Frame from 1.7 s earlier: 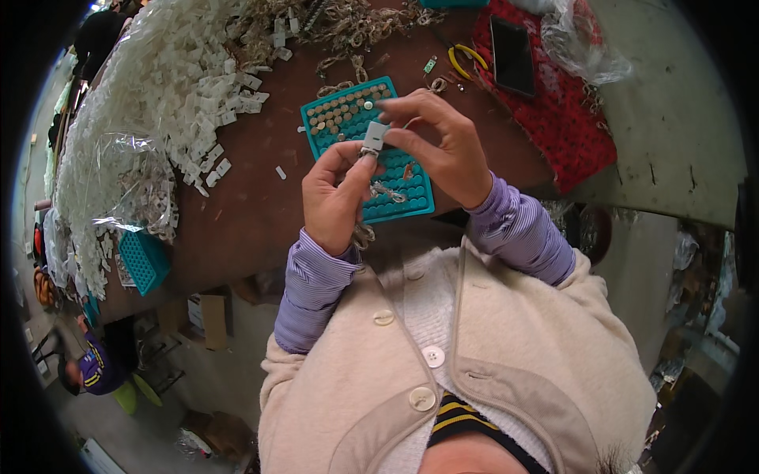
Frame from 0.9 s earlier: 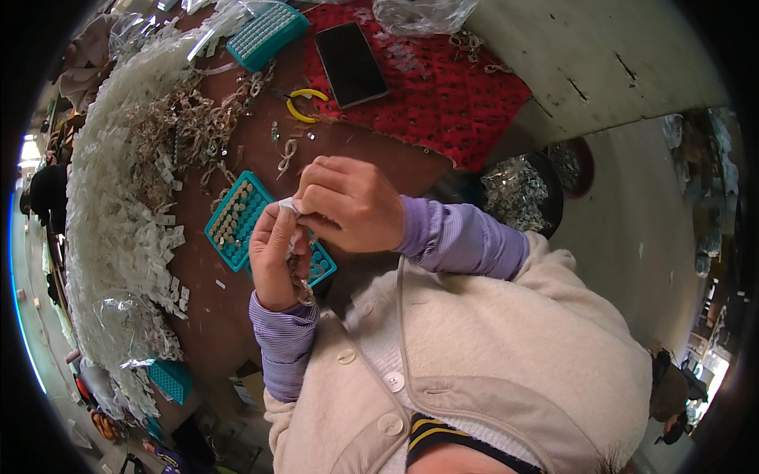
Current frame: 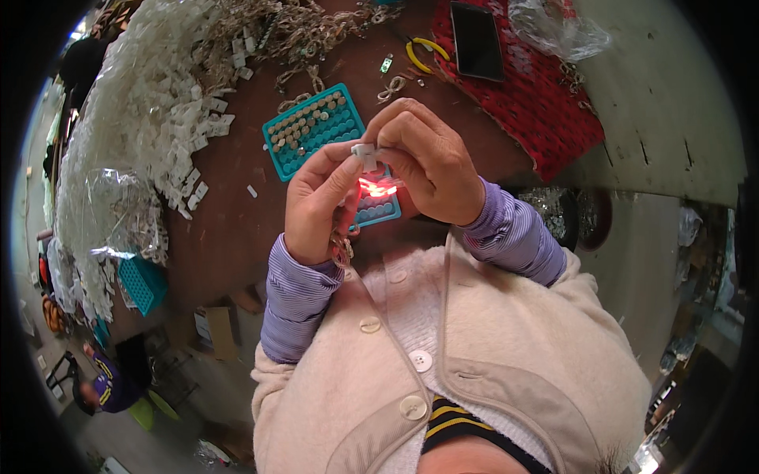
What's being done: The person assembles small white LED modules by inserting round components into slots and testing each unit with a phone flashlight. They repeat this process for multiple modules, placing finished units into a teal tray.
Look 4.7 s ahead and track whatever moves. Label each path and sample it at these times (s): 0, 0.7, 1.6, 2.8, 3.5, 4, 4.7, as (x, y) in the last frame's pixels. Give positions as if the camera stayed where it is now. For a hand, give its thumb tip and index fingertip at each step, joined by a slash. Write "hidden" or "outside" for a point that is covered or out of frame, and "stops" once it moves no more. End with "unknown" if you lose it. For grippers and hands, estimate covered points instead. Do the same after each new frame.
white LED module with wire string: (364, 155) (330, 169) hidden hidden (283, 221) hidden hidden
white hinged LED module casing: hidden hidden hidden (291, 160) (305, 176) (322, 161) (263, 168)
coiled LED wire with circuit board: hidden hidden (322, 169) (296, 178) (318, 176) (333, 174) (302, 195)
left hand: (353, 157)/(365, 149) (327, 170)/(333, 167) (308, 168)/(304, 151) (284, 183)/(284, 170) (321, 195)/(305, 176) (328, 181)/(326, 173) (262, 183)/(269, 174)
right hand: (376, 154)/(391, 148) (363, 168)/(383, 156) (342, 168)/(346, 162) (309, 179)/(309, 176) (337, 193)/(336, 192) (348, 186)/(353, 181) (320, 145)/(312, 134)

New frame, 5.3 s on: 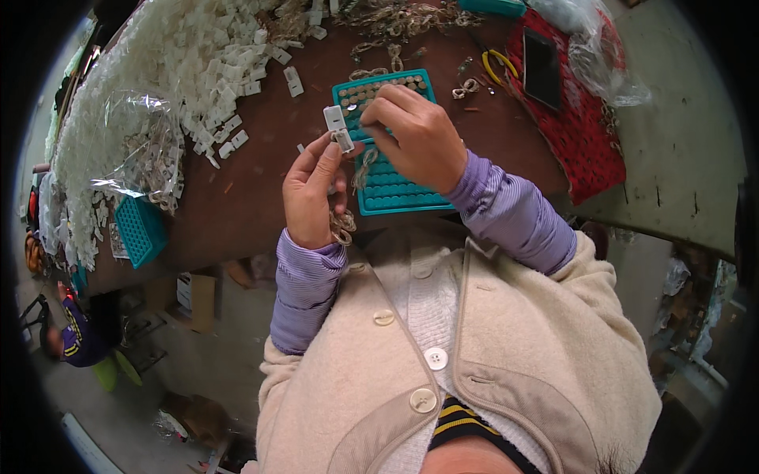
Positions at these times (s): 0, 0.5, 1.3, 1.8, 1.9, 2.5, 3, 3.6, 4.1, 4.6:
white hinged LED module casing: (338, 129) (386, 129) (346, 126) (401, 131) (410, 132) (460, 135) (476, 115) (482, 148) (406, 130) (407, 169)
coiled LED wire with circuit board: (364, 168) (390, 180) (365, 169) (406, 174) (408, 180) (452, 163) (487, 151) (472, 181) (398, 175) hidden
left hand: (332, 144)/(339, 130) (388, 159)/(378, 135) (354, 150)/(348, 133) (394, 147)/(399, 136) (395, 151)/(402, 142) (449, 131)/(455, 143) (470, 107)/(475, 107) (470, 147)/(476, 144) (382, 103)/(422, 135) (417, 131)/(430, 125)
right hand: (373, 128)/(371, 119) (401, 147)/(401, 137) (365, 138)/(364, 123) (423, 137)/(426, 118) (420, 135)/(423, 120) (467, 155)/(488, 149) (572, 107)/(575, 109) (500, 149)/(513, 151) (473, 146)/(482, 132) (448, 143)/(454, 135)

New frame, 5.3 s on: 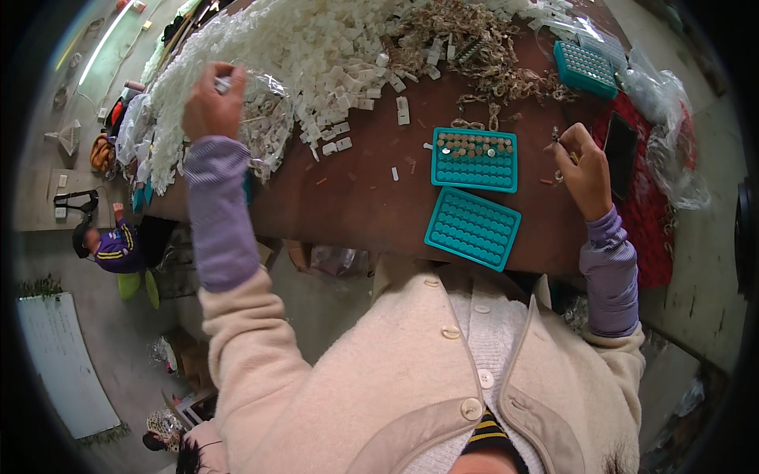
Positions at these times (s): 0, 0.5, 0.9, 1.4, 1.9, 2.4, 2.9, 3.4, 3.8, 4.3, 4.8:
white hinged LED module casing: (403, 110) (403, 110) (403, 110) (403, 110) (419, 127) (443, 190) (445, 205) (473, 211) (469, 198) (453, 156) (452, 153)
coiled LED wire with circuit board: (557, 145) (462, 188) (481, 210) (483, 215) (466, 194) (466, 206) (446, 223) (461, 219) (472, 217) (469, 198) (476, 189)
left hand: (241, 66)/(225, 72) (449, 196)/(449, 175) (475, 216)/(471, 200) (478, 187)/(474, 204) (417, 141)/(412, 132) (442, 205)/(440, 190) (439, 228)/(439, 204) (462, 237)/(457, 217) (467, 209)/(467, 204) (439, 167)/(451, 160) (439, 165)/(448, 155)
right hand: (559, 144)/(564, 145) (482, 197)/(486, 198) (491, 225)/(504, 217) (500, 216)/(502, 211) (487, 202)/(489, 192) (476, 216)/(482, 213) (457, 233)/(464, 232) (486, 245)/(487, 239) (497, 227)/(506, 227) (500, 158)/(500, 153) (489, 159)/(490, 152)

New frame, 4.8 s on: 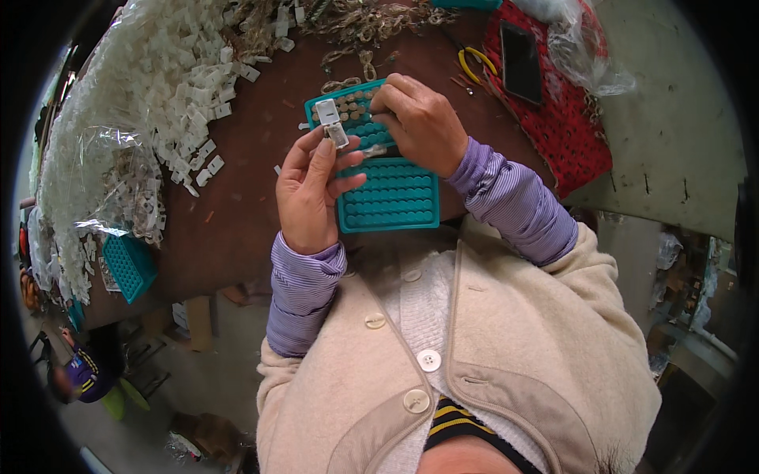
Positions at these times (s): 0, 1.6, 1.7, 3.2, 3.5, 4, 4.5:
white hinged LED module casing: (332, 123) (388, 136) (393, 139) (449, 114) (465, 134) (458, 159) (426, 160)
coiled LED wire with circuit board: (374, 150) (404, 181) (408, 184) (456, 145) (475, 129) (472, 177) hidden
left hand: (322, 142)/(329, 127) (388, 165)/(380, 142) (392, 168)/(385, 145) (443, 116)/(448, 109) (462, 143)/(463, 120) (450, 157)/(459, 141) (416, 165)/(422, 151)
right hand: (377, 113)/(376, 105) (400, 146)/(407, 132) (402, 152)/(411, 140) (553, 107)/(554, 105) (551, 107)/(553, 107) (496, 163)/(503, 161) (441, 164)/(450, 157)

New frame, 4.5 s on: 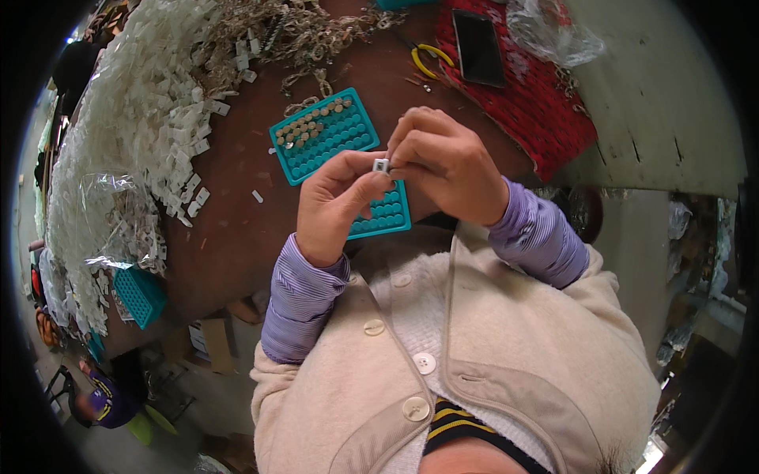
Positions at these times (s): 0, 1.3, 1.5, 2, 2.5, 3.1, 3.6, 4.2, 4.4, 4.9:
white hinged LED module casing: (381, 166) (302, 203) (318, 187) hidden hidden (288, 228) hidden hidden hidden hidden
white hinged LED module casing: hidden hidden hidden hidden (294, 182) (325, 196) (314, 188) (288, 158) (280, 156) (318, 150)
coiled LED wire with circuit board: hidden (336, 185) (353, 170) (379, 162) (288, 195) (339, 217) (336, 196) (320, 191) (318, 185) (314, 190)
left hand: (373, 172)/(381, 157) (330, 193)/(323, 176) (344, 175)/(345, 163) (247, 76)/(226, 81) (292, 210)/(289, 189) (334, 216)/(318, 205) (322, 194)/(324, 186) (287, 175)/(295, 164) (272, 172)/(284, 156) (326, 178)/(316, 153)
right hand: (396, 168)/(403, 159) (366, 187)/(367, 176) (371, 175)/(375, 169) (396, 161)/(397, 159) (311, 196)/(310, 194) (355, 219)/(353, 216) (354, 194)/(359, 189) (322, 154)/(317, 146) (322, 130)/(318, 128) (333, 166)/(333, 159)

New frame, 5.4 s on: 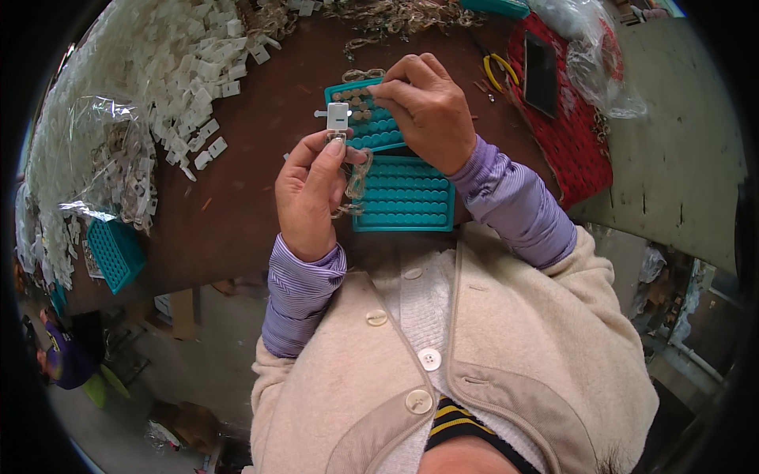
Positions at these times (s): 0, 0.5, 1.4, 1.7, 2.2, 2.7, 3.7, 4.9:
white hinged LED module casing: (337, 123) (398, 131) (454, 149) (519, 153) (483, 131) (536, 156) (494, 149) (384, 183)
coiled LED wire with circuit board: (358, 174) (399, 192) (483, 178) (490, 170) (499, 158) (523, 184) hidden hidden
left hand: (334, 143)/(346, 130) (399, 165)/(390, 136) (446, 159)/(441, 149) (510, 155)/(507, 157) (481, 135)/(484, 127) (539, 171)/(539, 144) (485, 149)/(487, 148) (437, 163)/(434, 137)
right hand: (386, 103)/(382, 95) (406, 152)/(417, 138) (470, 176)/(492, 161) (517, 175)/(538, 171) (558, 116)/(562, 115) (566, 146)/(568, 133) (504, 162)/(519, 156) (524, 156)/(502, 143)

